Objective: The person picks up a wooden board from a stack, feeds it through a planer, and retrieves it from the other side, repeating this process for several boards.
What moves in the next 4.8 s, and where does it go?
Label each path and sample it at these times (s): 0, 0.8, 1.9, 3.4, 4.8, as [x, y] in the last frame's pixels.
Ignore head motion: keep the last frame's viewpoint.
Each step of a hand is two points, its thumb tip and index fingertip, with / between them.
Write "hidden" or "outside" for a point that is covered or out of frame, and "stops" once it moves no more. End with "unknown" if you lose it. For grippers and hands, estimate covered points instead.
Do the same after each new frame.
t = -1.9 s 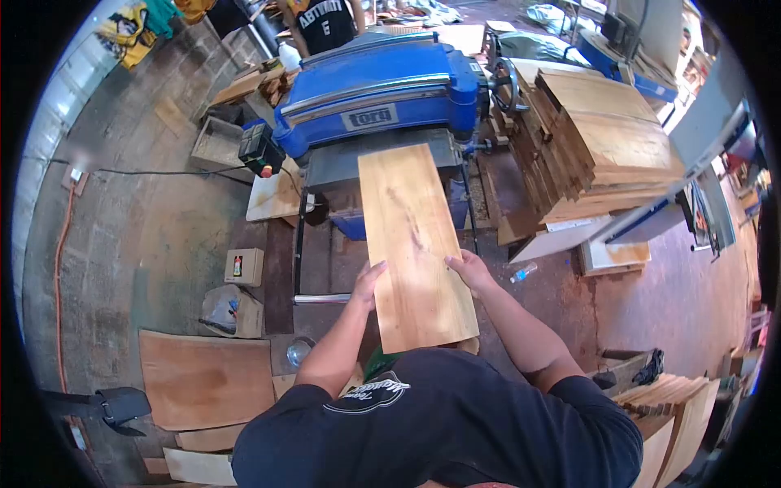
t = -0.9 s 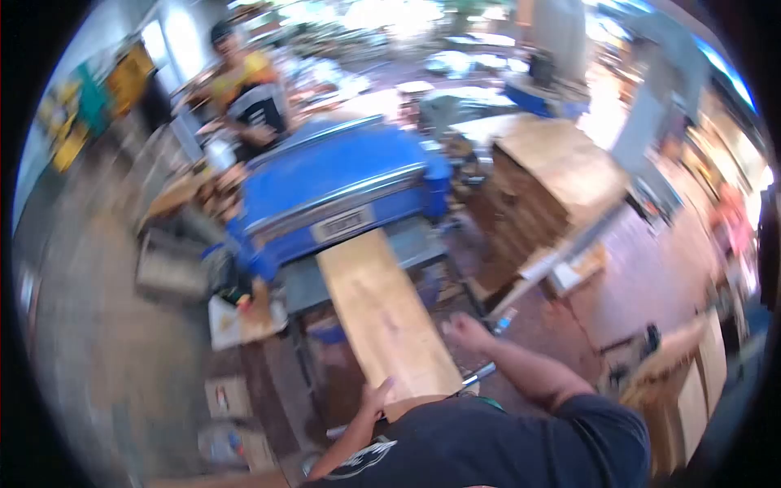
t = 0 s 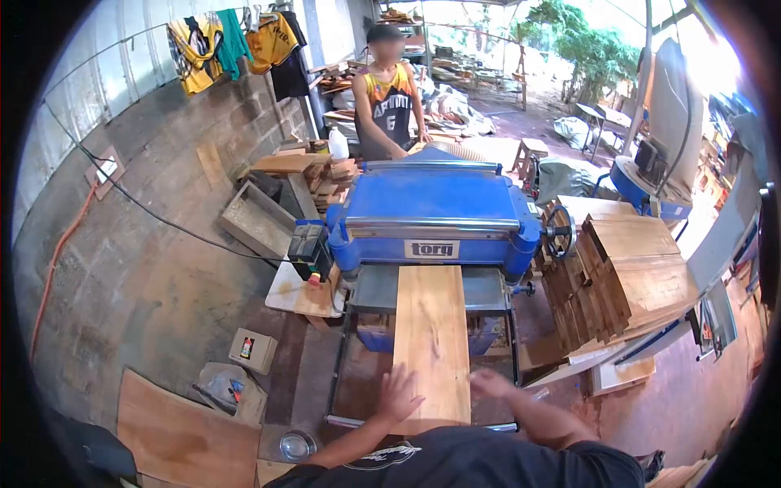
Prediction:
left hand: [422, 395]/[407, 369] [463, 381]/[462, 355] [465, 385]/[466, 358] [458, 376]/[455, 349] [423, 370]/[425, 346]
right hand: [471, 376]/[468, 379] [455, 411]/[454, 410] stops

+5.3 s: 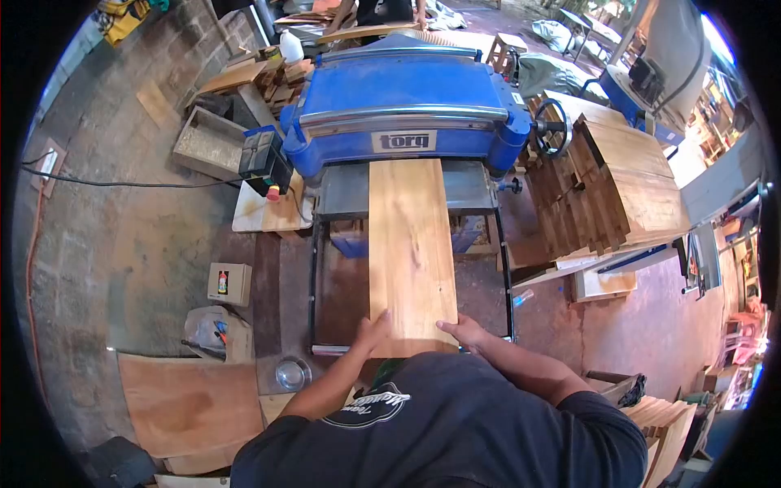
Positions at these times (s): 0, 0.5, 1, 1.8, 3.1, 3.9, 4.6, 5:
knotty wooden board: [412, 254] [416, 258] [442, 268] [372, 288] [415, 241] [420, 207] [427, 180] [427, 180]
left hand: [387, 313]/[386, 320] [388, 318]/[382, 328] [420, 329]/[400, 304] [355, 328]/[353, 318] [396, 262]/[400, 265] [403, 260]/[390, 248] [341, 325]/[339, 307] [336, 317]/[336, 304]
right hand: [438, 322]/[436, 319] [441, 333]/[440, 331] [472, 345]/[472, 337] [409, 391]/[388, 366] [431, 326]/[416, 303] [429, 284]/[418, 261] [500, 300]/[516, 276] [504, 309]/[508, 305]

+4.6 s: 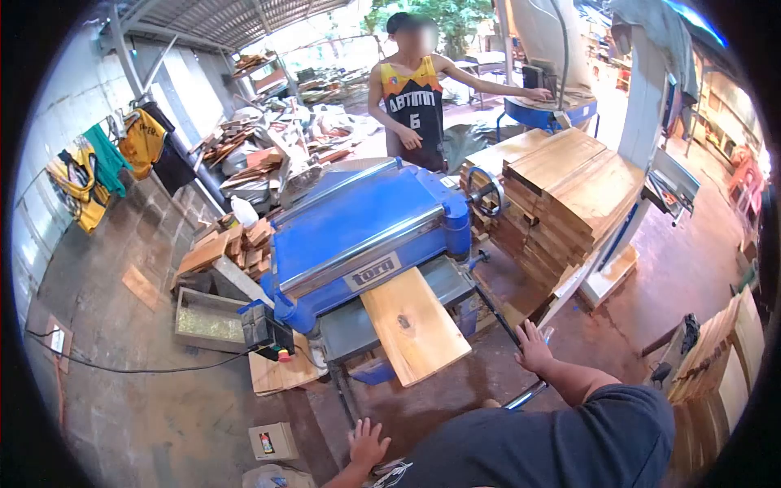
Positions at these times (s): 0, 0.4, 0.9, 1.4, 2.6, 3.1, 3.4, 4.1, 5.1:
light wooden board: [600, 188] [600, 188] [600, 188] [600, 188] [597, 184] [601, 251] [598, 279] [518, 288] [454, 363]
left hand: [389, 443]/[381, 429] [382, 438]/[378, 427] [378, 435]/[378, 432] [449, 398]/[444, 394] [554, 378]/[554, 362] [524, 317]/[526, 326] [580, 304]/[582, 309] [507, 322]/[502, 319] [454, 350]/[473, 334]
right hand: [515, 357]/[518, 331] [525, 361]/[527, 356] [517, 356]/[521, 338] [576, 224]/[580, 207] [574, 210]/[575, 195] [598, 316]/[595, 292] [608, 361]/[615, 325] [577, 329]/[564, 301] [526, 415]/[501, 393]

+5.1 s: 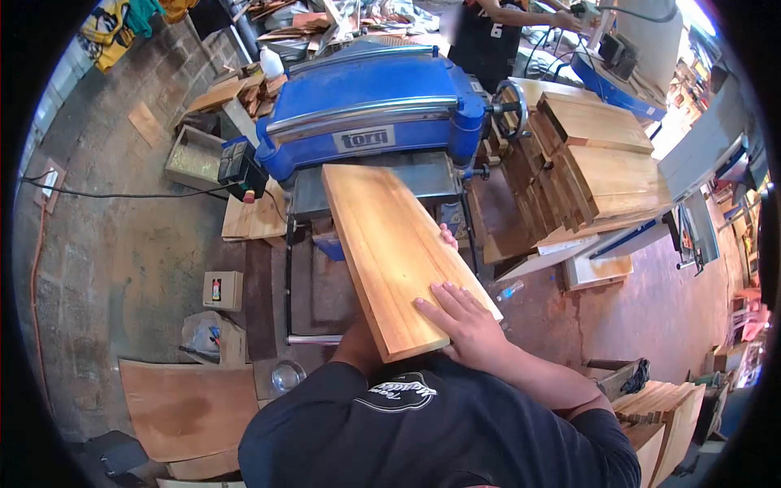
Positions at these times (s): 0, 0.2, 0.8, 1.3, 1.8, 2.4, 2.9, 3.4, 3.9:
light wooden board: [400, 254] [379, 253] [344, 246] [362, 237] [360, 200] [365, 189] [364, 184] [372, 165] [372, 165]
left hand: [405, 240]/[431, 232] [374, 253]/[402, 245] [337, 281]/[342, 275] [345, 290]/[347, 290] [343, 274]/[345, 283] [353, 257]/[352, 272] [352, 241]/[349, 259] [338, 246]/[331, 246] [296, 292]/[287, 297]
right hand: [441, 342]/[423, 302] [416, 339]/[392, 302] [368, 340]/[363, 306] [396, 284]/[400, 289] [387, 252]/[392, 261] [452, 250]/[470, 236] [476, 294]/[484, 292] [475, 294]/[481, 296] [480, 297]/[481, 298]

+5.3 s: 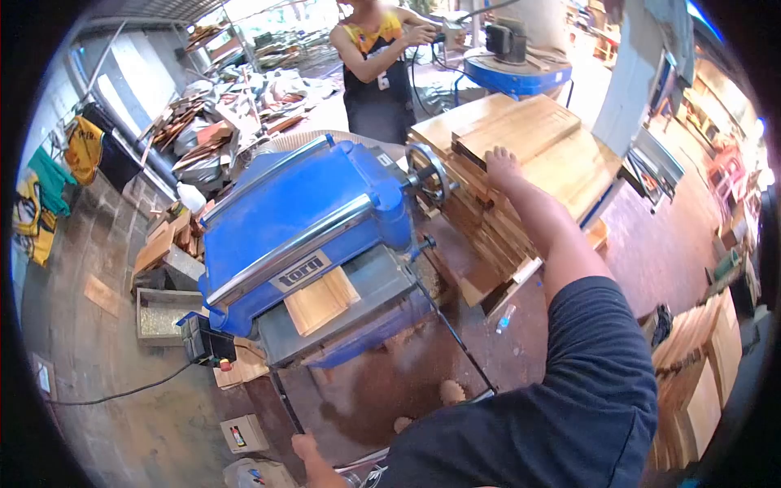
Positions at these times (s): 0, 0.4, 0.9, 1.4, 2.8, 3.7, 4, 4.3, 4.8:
light wooden board with saw marks: [520, 132] [519, 130] [550, 170] [545, 284] [415, 339] [361, 379] [354, 371] stops
left hand: [307, 431]/[299, 437] [315, 441]/[301, 439] [306, 405]/[281, 398] [496, 315]/[507, 315] [415, 399]/[407, 395] [366, 431]/[369, 427] [370, 438]/[376, 429] [367, 431]/[370, 430] [363, 427]/[369, 428]
right hand: [486, 173]/[488, 156] [489, 159]/[492, 145] [554, 240]/[547, 210] [540, 385]/[535, 363] [465, 371]/[462, 366] [413, 406]/[412, 409] [413, 403]/[413, 407] [413, 404]/[413, 409] [406, 390]/[409, 397]

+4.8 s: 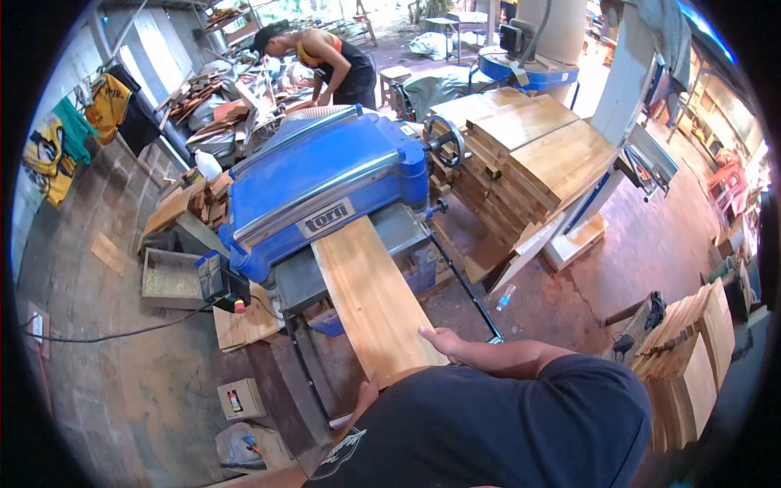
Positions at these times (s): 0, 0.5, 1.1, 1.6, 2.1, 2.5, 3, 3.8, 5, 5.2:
light wooden board with saw marks: [371, 303] [370, 297] [366, 287] [361, 275] [359, 261] [359, 254] [358, 245] stops
wide pale wooden board: [565, 159] [565, 159] [565, 159] [565, 159] [565, 159] [565, 159] [565, 159] [565, 158] [516, 296] [498, 285]
left hand: [375, 367]/[380, 372] [383, 367]/[381, 378] [376, 348]/[376, 351] [371, 333]/[372, 340] [360, 319]/[356, 323] [359, 307]/[360, 316] [354, 304]/[356, 314] [417, 371]/[409, 371] [483, 344]/[475, 334] [469, 345]/[460, 336]
right hand: [420, 329]/[420, 340] [427, 337]/[427, 346] [416, 319]/[418, 331] [411, 305]/[416, 315] [410, 305]/[413, 319] [487, 265]/[488, 271] [549, 197]/[576, 185] [567, 185]/[561, 194] [545, 316]/[542, 311] [538, 307]/[538, 296]

